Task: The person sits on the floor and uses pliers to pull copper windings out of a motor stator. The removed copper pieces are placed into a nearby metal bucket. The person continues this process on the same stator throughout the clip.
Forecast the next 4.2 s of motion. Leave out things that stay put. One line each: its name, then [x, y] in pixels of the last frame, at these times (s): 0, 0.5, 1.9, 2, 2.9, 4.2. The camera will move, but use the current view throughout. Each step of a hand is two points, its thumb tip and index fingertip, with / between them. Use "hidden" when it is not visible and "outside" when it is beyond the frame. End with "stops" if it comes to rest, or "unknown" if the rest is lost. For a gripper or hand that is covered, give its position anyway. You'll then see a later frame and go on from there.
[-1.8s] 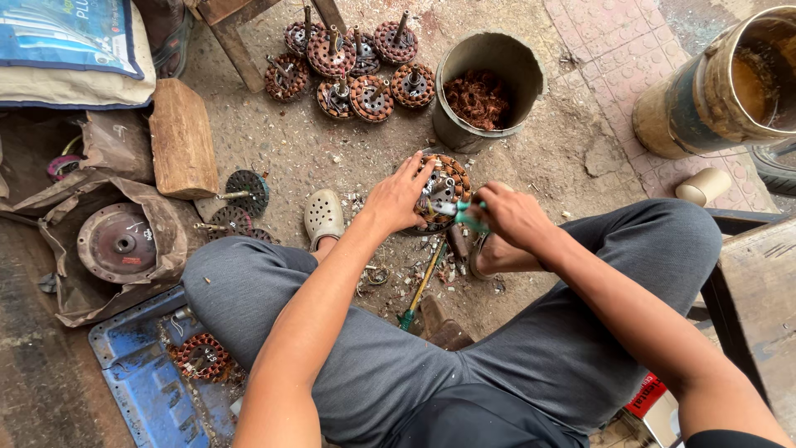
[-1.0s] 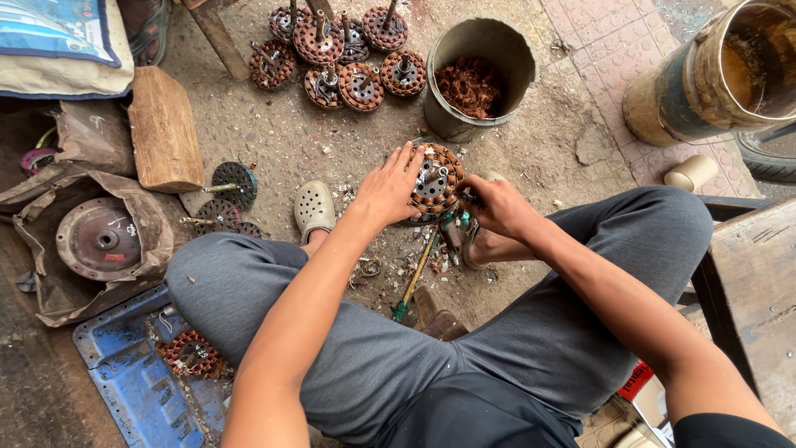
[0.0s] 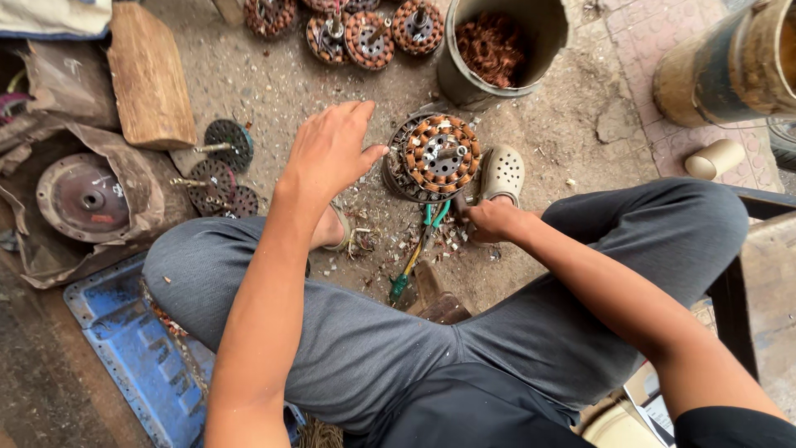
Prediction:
green-handled pliers: [432, 221] hidden [429, 271] [460, 268] [489, 226] [586, 91]
motor stator with copper windings: [440, 153] [440, 153] [440, 153] [440, 153] [442, 166] [441, 176]
left hand: [381, 149]/[368, 107] [364, 139]/[338, 91] [424, 146]/[408, 108] [428, 146]/[414, 108] [439, 221]/[459, 121] [426, 222]/[463, 132]
right hand: [479, 229]/[471, 222] [432, 211]/[428, 201] [432, 283]/[443, 289] [461, 279]/[468, 282] [496, 231]/[507, 259] [586, 118]/[566, 133]

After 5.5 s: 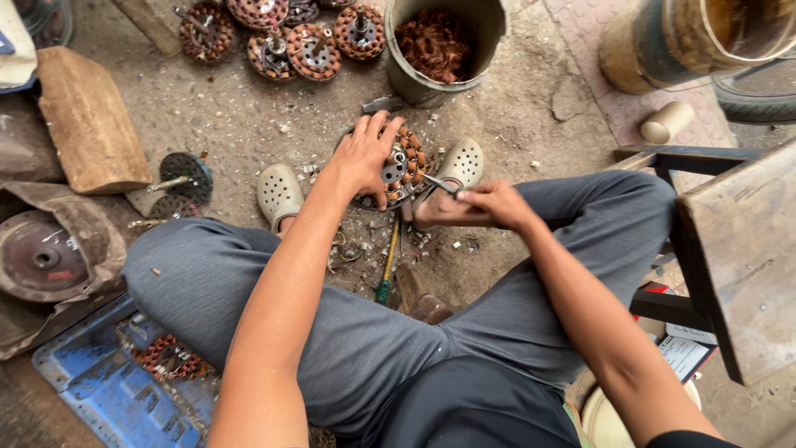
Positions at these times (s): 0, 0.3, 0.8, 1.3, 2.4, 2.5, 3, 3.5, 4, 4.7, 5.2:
green-handled pliers: [453, 190] [438, 186] [443, 203] [481, 127] [447, 184] [449, 181] [443, 173] [447, 190] [460, 172] [458, 184] [445, 212]
left hand: [378, 210]/[399, 119] [379, 213]/[396, 121] [376, 210]/[396, 119] [380, 208]/[403, 119] [354, 202]/[406, 124] stops
right hand: [457, 198]/[460, 204] [453, 200]/[462, 204] [459, 184]/[455, 214] [490, 139]/[483, 161] [453, 188]/[463, 207] [456, 185]/[460, 199] [457, 180]/[457, 181] [462, 168]/[477, 202] [465, 182]/[459, 192] [467, 178]/[464, 205] [460, 195]/[453, 226]

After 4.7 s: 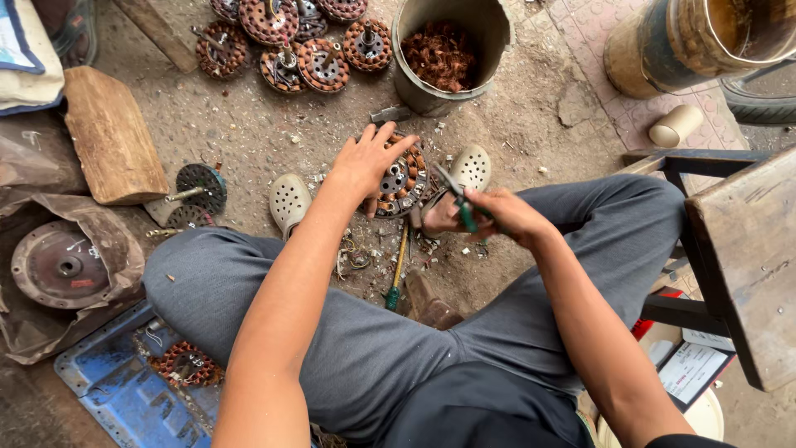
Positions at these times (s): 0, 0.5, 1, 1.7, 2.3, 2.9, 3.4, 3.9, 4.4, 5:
green-handled pliers: [459, 197] [446, 224] [453, 216] [449, 217] [447, 223] [442, 205] [440, 199] [445, 206] [467, 239] [437, 240]
left hand: [365, 216]/[415, 137] [361, 215]/[414, 137] [362, 218]/[414, 139] [361, 216]/[413, 139] [363, 217]/[414, 139] [363, 217]/[414, 138] [366, 217]/[415, 138] [364, 218]/[415, 139] [403, 213]/[395, 120] [386, 180]/[382, 138]
right hand: [468, 191]/[465, 218] [461, 207]/[454, 238] [470, 197]/[480, 233] [460, 199]/[476, 233] [453, 208]/[449, 235] [444, 203]/[470, 229] [448, 206]/[443, 203] [449, 212]/[483, 224] [471, 236]/[457, 244] [441, 266]/[430, 216]

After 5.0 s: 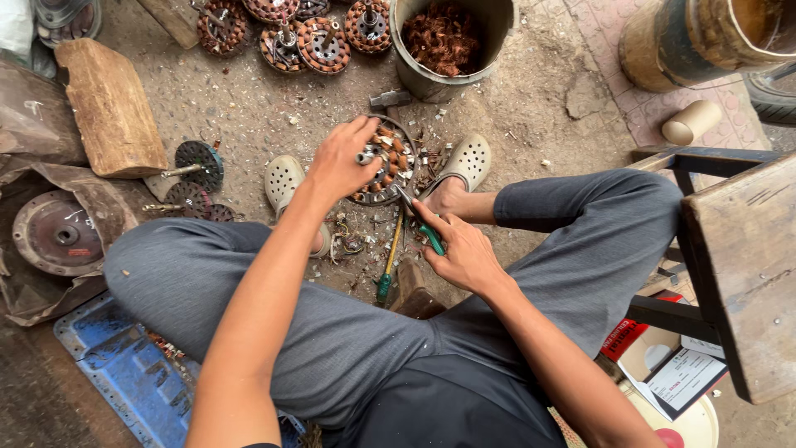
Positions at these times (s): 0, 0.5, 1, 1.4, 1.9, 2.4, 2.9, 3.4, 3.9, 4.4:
green-handled pliers: [423, 224] [419, 216] [411, 212] [411, 215] [412, 220] [403, 235] [408, 228] [428, 226] [419, 198] [424, 188]
left hand: [377, 160]/[373, 118] [381, 158]/[376, 119] [386, 159]/[376, 116] [390, 157]/[378, 117] [391, 152]/[377, 115] [389, 145]/[379, 120] [399, 145]/[377, 118] stops
right hand: [426, 250]/[416, 199] [427, 244]/[407, 198] [417, 239]/[404, 191] [401, 219]/[408, 205] [415, 255]/[405, 200] [406, 258]/[386, 206] [408, 253]/[405, 202] [431, 251]/[421, 222] [443, 220]/[407, 185] [446, 198]/[401, 182]

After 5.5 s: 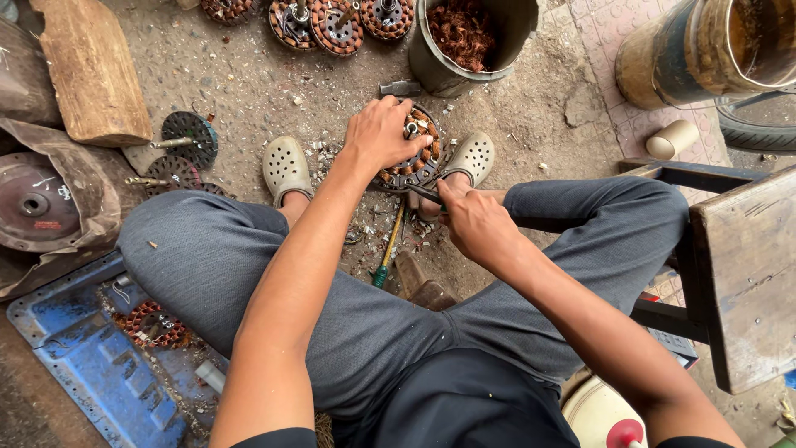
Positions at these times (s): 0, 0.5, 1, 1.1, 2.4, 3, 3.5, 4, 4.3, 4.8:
green-handled pliers: [437, 199] [439, 193] [449, 188] [446, 187] hidden hidden hidden [408, 146] [432, 121] [445, 147]
motor stator with copper windings: [407, 146] [407, 143] [396, 116] [396, 116] [354, 122] [354, 109] [354, 115] [353, 106] [343, 77] [358, 90]
left hand: [428, 143]/[405, 107] [427, 141]/[407, 104] [418, 99]/[384, 81] [417, 98]/[384, 81] [379, 110]/[338, 84] [382, 102]/[334, 62] [386, 103]/[334, 61] [377, 97]/[333, 60] [371, 81]/[321, 37] [379, 83]/[334, 48]
right hand: [456, 213]/[444, 177] [462, 203]/[458, 196] [459, 203]/[440, 177] [454, 205]/[437, 178] unknown

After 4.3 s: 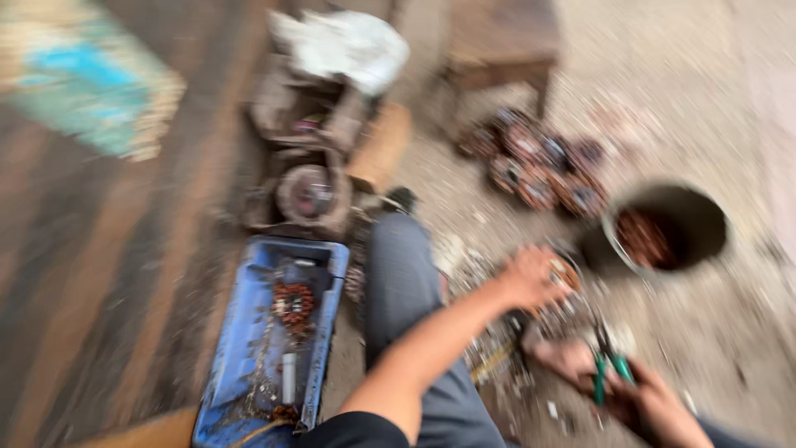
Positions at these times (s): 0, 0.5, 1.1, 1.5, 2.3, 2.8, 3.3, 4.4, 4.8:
green-handled pliers: [607, 357] [609, 383] [594, 373] [599, 370] [600, 370] [581, 402] [624, 362] [609, 356] [601, 361]
motor stator with copper windings: [549, 284] [555, 298] [560, 300] [562, 301] [566, 303] [567, 303] [565, 304] [569, 302] [573, 304]
left hand: [569, 298]/[549, 254] [575, 303]/[553, 264] [582, 307]/[562, 269] [585, 309]/[564, 273] [585, 311]/[566, 274] [587, 310]/[567, 273] [581, 304]/[568, 278] [583, 303]/[586, 275] [587, 308]/[594, 282]
right hand: [608, 378]/[596, 363] [614, 396]/[602, 377] [600, 379]/[588, 380] [603, 376]/[595, 381] [605, 378]/[598, 385] [590, 411]/[581, 409] [619, 382]/[623, 356] [609, 372]/[612, 356] [600, 376]/[609, 369]

